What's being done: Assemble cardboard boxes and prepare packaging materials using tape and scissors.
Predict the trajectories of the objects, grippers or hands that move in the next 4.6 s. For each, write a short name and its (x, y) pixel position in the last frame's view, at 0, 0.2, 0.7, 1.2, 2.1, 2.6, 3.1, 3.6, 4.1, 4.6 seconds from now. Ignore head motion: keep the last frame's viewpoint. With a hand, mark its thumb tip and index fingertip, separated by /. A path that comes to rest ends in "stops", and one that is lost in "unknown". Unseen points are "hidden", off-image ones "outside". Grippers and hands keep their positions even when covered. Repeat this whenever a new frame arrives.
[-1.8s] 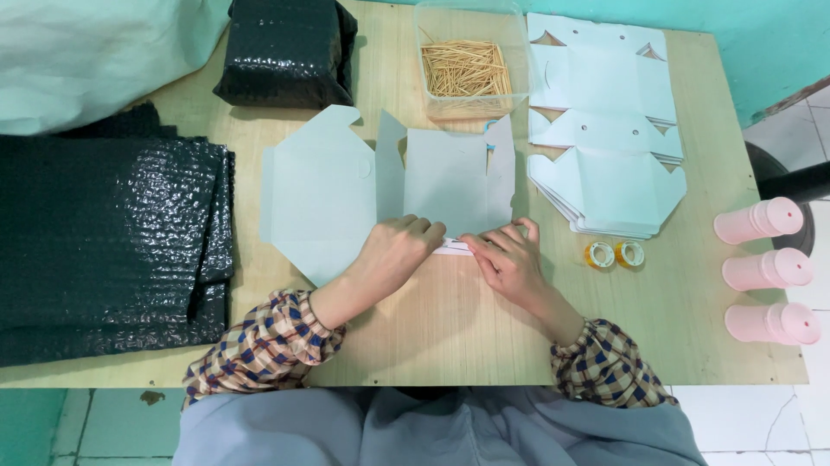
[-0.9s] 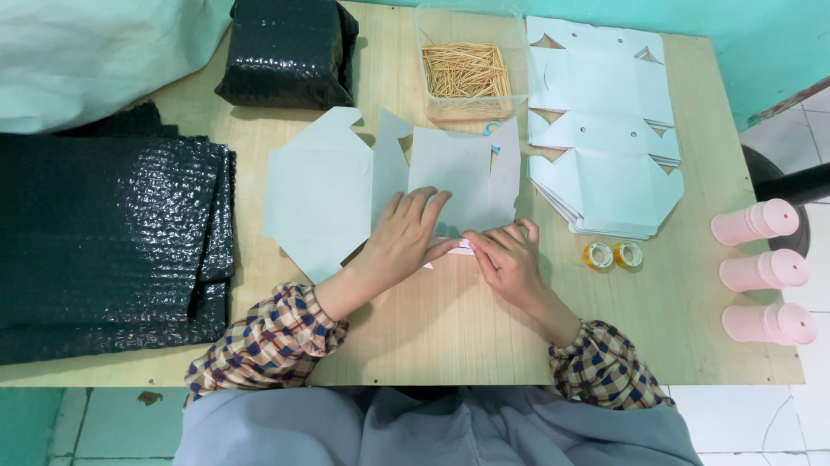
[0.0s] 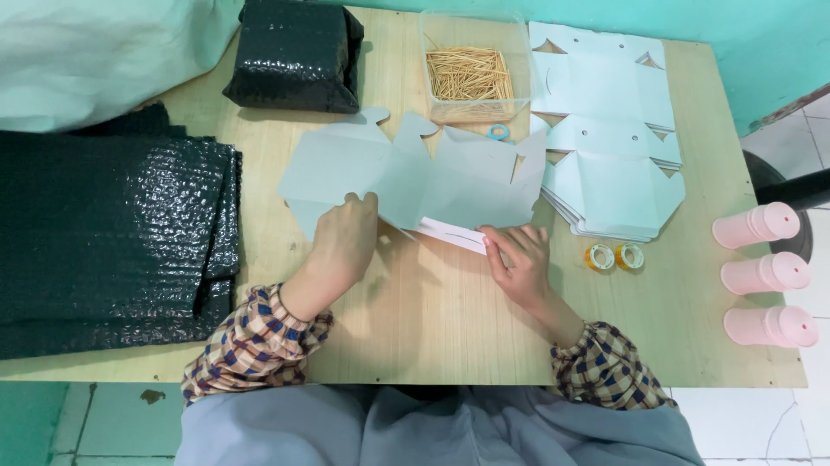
white folding cardboard box: (421, 181) (421, 184) (404, 187) (408, 191) (411, 189) (417, 187) (431, 201) (440, 207) (435, 193) (449, 203)
left hand: (360, 233)/(361, 228) (358, 221)/(363, 215) (369, 233)/(368, 231) (391, 254)/(400, 243) (394, 252)/(405, 244) (409, 250)/(428, 234) (372, 267)/(382, 263) (454, 333)/(449, 280) (384, 297)/(388, 291) (371, 290)/(395, 299)
right hand: (485, 238)/(478, 232) (473, 247)/(464, 243) (471, 254)/(462, 247) (462, 254)/(453, 244) (462, 253)/(448, 240) (453, 258)/(449, 248) (569, 206)/(564, 181) (527, 214)/(572, 186) (476, 288)/(449, 257) (470, 263)/(467, 238)

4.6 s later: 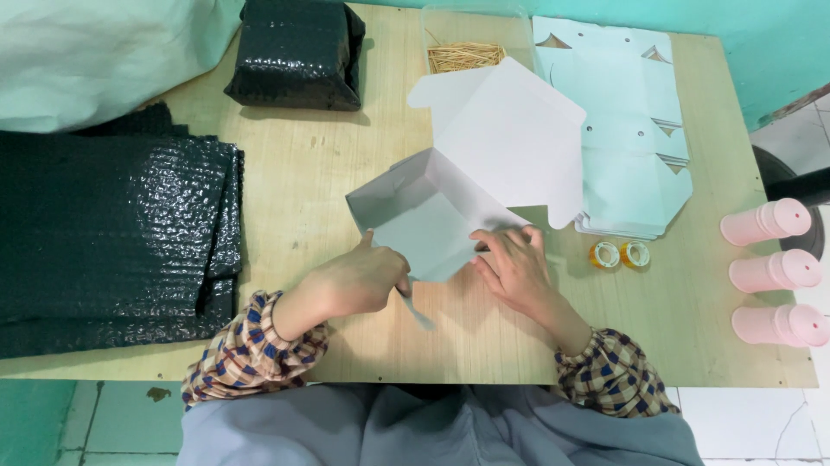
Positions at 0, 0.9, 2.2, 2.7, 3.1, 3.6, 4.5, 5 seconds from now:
white folding cardboard box: (454, 201) (481, 197) (488, 203) (479, 201) (480, 200) (475, 195) (472, 199) (468, 199)
left hand: (375, 288)/(400, 297) (438, 251)/(431, 235) (438, 266)/(458, 257) (413, 245)/(412, 259) (423, 244)/(416, 251) (425, 249)/(422, 244) (440, 266)/(431, 274) (444, 270)/(435, 275)
right hand: (475, 260)/(472, 236) (476, 253)/(479, 247) (469, 265)/(461, 252) (549, 279)/(521, 240) (526, 288)/(516, 242) (519, 255)/(510, 241) (479, 254)/(478, 246) (475, 260)/(475, 251)

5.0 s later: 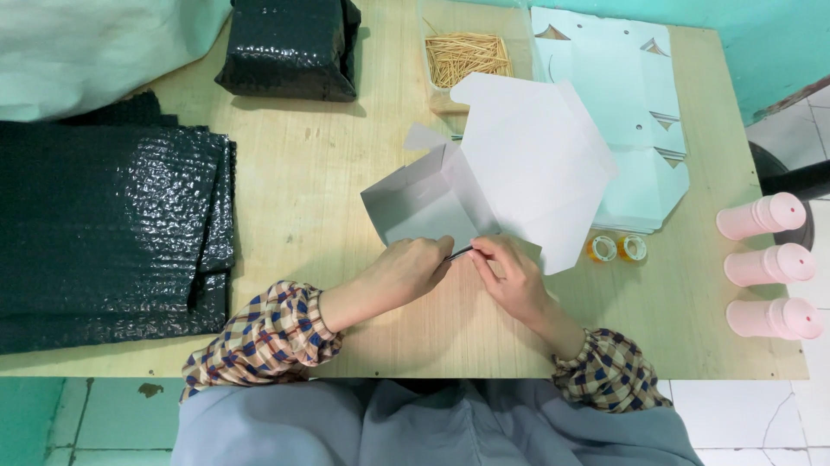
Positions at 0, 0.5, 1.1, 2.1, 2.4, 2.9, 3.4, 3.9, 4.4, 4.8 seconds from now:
white folding cardboard box: (467, 192) (463, 191) (441, 204) (445, 203) (434, 197) (434, 178) (430, 177) (444, 170) stops
left hand: (442, 263)/(434, 268) (442, 266)/(436, 270) (379, 186)/(342, 154) (403, 262)/(408, 204) (411, 237)/(412, 227) (432, 230)/(421, 223) (436, 226)/(431, 217) (450, 225)/(460, 217) (435, 238)/(444, 224) (421, 238)/(428, 241)
right hand: (473, 253)/(474, 243) (466, 256)/(467, 248) (482, 255)/(481, 247) (507, 214)/(488, 209) (493, 202)/(472, 198) (463, 251)/(460, 235) (473, 250)/(465, 247) (472, 245)/(465, 239) (465, 242)/(457, 236) (469, 241)/(470, 223)

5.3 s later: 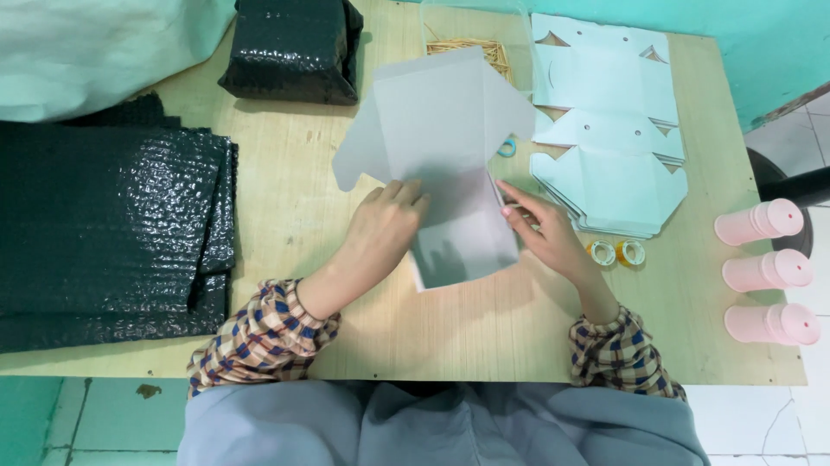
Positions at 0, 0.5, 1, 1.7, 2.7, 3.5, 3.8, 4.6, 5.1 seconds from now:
white folding cardboard box: (447, 188) (449, 200) (450, 202) (455, 193) (469, 227) (467, 241) (470, 253) (458, 263) (458, 251)
left hand: (413, 215)/(417, 210) (383, 224)/(376, 225) (389, 213)/(380, 223) (385, 178)/(399, 170) (435, 184)/(425, 211) (427, 159)/(425, 194) (438, 170)/(430, 203) (420, 180)/(415, 165) (424, 245)/(415, 199)
right hand: (511, 213)/(502, 187) (482, 233)/(486, 211) (481, 238)/(483, 219) (540, 193)/(530, 186) (511, 195)/(500, 206) (520, 183)/(516, 194) (525, 196)/(526, 208) (483, 281)/(527, 184) (495, 239)/(541, 172)

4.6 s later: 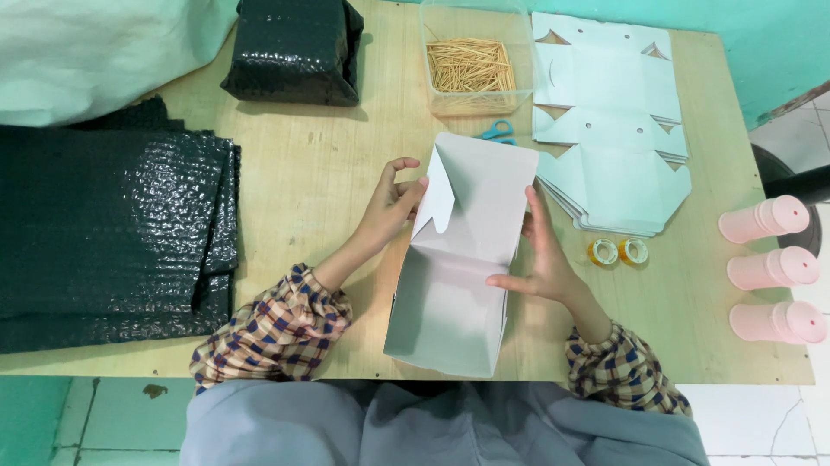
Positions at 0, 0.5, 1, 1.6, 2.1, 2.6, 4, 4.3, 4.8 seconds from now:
white folding cardboard box: (460, 265) (460, 254) (460, 254) (461, 249) (453, 240) (457, 254) (445, 208) (439, 208) (438, 209)
left hand: (422, 183)/(417, 167) (426, 248)/(417, 202) (419, 242)/(400, 216) (439, 228)/(426, 225) (404, 219)/(404, 210) (436, 234)/(434, 214) (404, 198)/(396, 185) (398, 189)/(399, 166) (391, 201)/(400, 157)
right hand: (486, 283)/(530, 186) (497, 241)/(544, 173) (495, 253)/(493, 218) (505, 222)/(504, 208) (509, 243)/(524, 241) (451, 242)/(444, 216) (497, 217)/(505, 185) (500, 219)/(510, 178) (483, 209)/(487, 168)

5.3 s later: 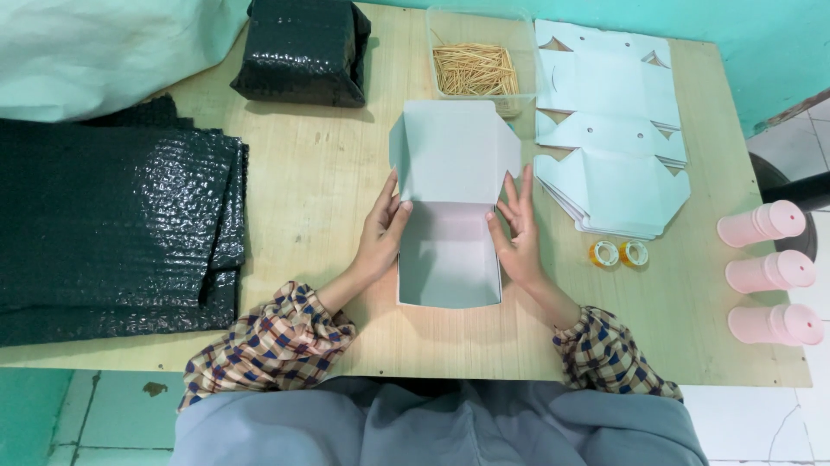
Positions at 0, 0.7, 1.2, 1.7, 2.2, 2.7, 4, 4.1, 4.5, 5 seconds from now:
white folding cardboard box: (449, 214) (453, 225) (451, 230) (422, 167) (350, 12) (329, 2) (318, 4) stops
left hand: (399, 209)/(392, 179) (404, 204)/(395, 171) (411, 276)/(398, 223) (363, 228)/(355, 164) (286, 17)/outside (261, 11)/outside (275, 59)/(265, 41) stops
right hand: (491, 215)/(534, 166) (506, 221)/(530, 179) (502, 275)/(502, 233) (469, 229)/(479, 176) (403, 29)/outside (379, 16)/(378, 1) (357, 67)/(370, 30) (353, 66)/(366, 25) stops

